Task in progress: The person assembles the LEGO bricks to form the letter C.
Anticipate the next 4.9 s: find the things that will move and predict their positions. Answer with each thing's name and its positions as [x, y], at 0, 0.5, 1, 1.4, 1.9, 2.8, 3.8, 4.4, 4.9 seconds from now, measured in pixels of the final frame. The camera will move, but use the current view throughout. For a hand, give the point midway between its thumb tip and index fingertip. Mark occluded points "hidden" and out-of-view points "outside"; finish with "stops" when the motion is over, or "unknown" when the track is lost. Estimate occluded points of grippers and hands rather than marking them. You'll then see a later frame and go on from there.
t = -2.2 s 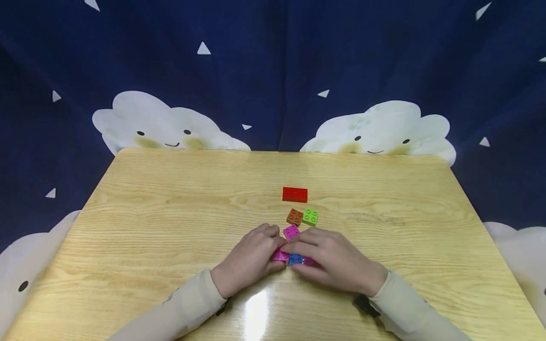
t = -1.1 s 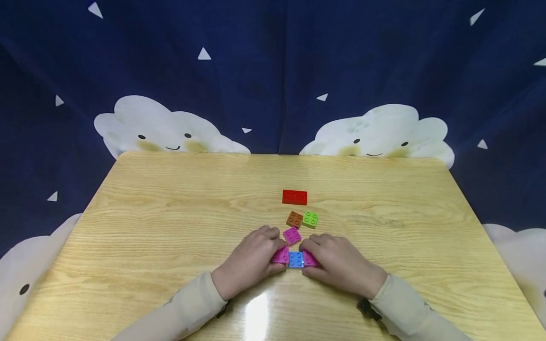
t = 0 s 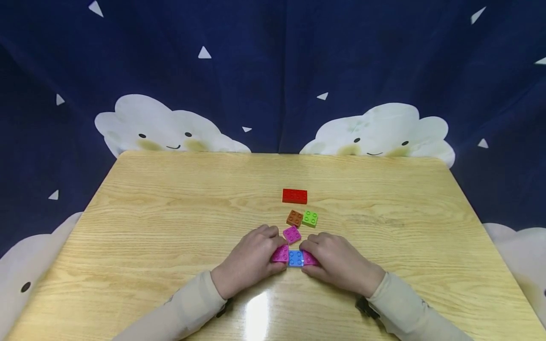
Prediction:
orange square brick: [294, 219] [294, 219] [294, 219] [294, 219] [294, 219] [294, 218] [285, 215] [284, 222] [282, 234]
left hand: [290, 256] [293, 256] [290, 230] [290, 215] [296, 215] [296, 217] [287, 216] [285, 227] [283, 238]

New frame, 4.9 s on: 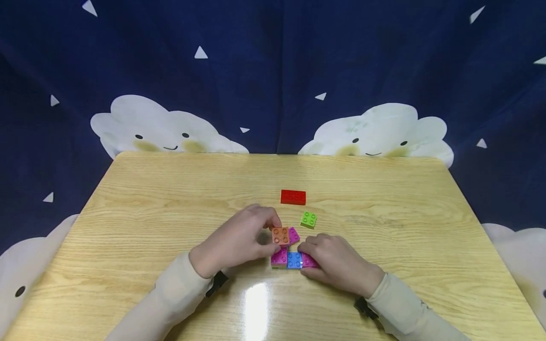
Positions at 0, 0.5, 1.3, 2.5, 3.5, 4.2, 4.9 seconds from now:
orange square brick: [281, 236] [280, 244] [280, 251] stops
left hand: [281, 240] [280, 248] [280, 254] stops
right hand: [302, 261] [302, 261] [302, 261] [302, 260] [284, 262] stops

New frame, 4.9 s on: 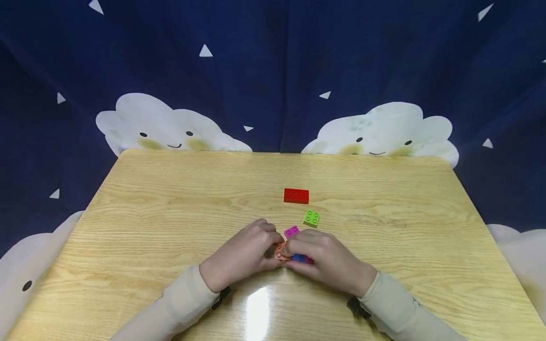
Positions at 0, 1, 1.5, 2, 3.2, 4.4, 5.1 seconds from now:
left hand: [285, 254] [284, 257] [282, 258] [282, 259] [282, 258] [287, 255] [295, 228]
right hand: [285, 262] [286, 262] [287, 262] [290, 260] [305, 260] stops

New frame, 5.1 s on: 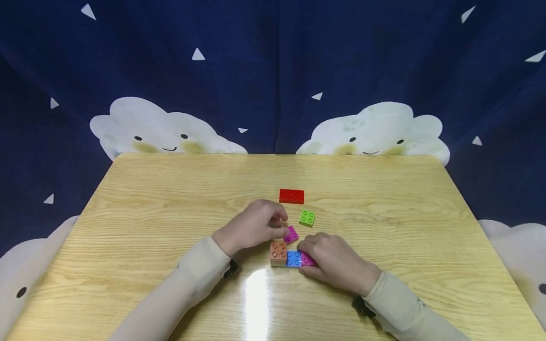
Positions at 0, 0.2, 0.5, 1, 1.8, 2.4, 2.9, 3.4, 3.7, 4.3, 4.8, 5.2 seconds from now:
pink square brick: [291, 234] [291, 234] [290, 233] [287, 232] [276, 222] [275, 229] [277, 241] [278, 245] stops
left hand: [290, 228] [293, 232] [294, 234] [291, 235] [279, 225] [277, 234] [279, 246] [280, 250] [281, 250] [283, 251] stops

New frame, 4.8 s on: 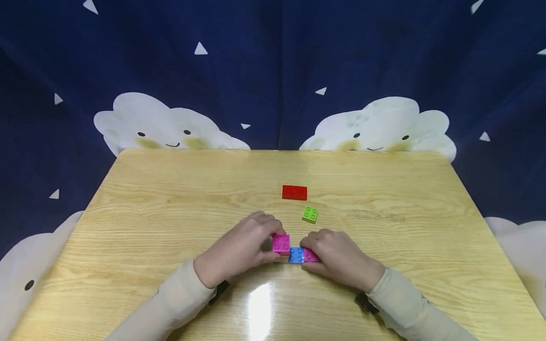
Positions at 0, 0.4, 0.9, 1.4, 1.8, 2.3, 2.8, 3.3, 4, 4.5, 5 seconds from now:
right hand: [304, 257] [304, 257] [300, 254] [287, 247] [286, 246] [288, 249] [289, 250] [289, 250] [288, 250] [295, 247] [304, 255]

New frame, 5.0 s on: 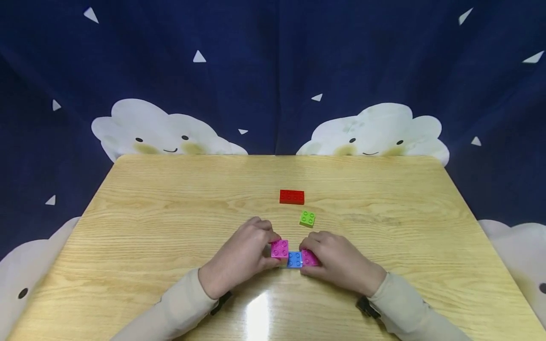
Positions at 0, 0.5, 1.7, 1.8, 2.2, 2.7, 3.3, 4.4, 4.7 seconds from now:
red rectangular brick: [292, 197] [292, 197] [292, 197] [292, 197] [292, 197] [292, 197] [291, 199] [294, 207] [293, 216]
left hand: [284, 254] [283, 255] [286, 223] [286, 216] [289, 198] [290, 196] [287, 201] [288, 210] [288, 220]

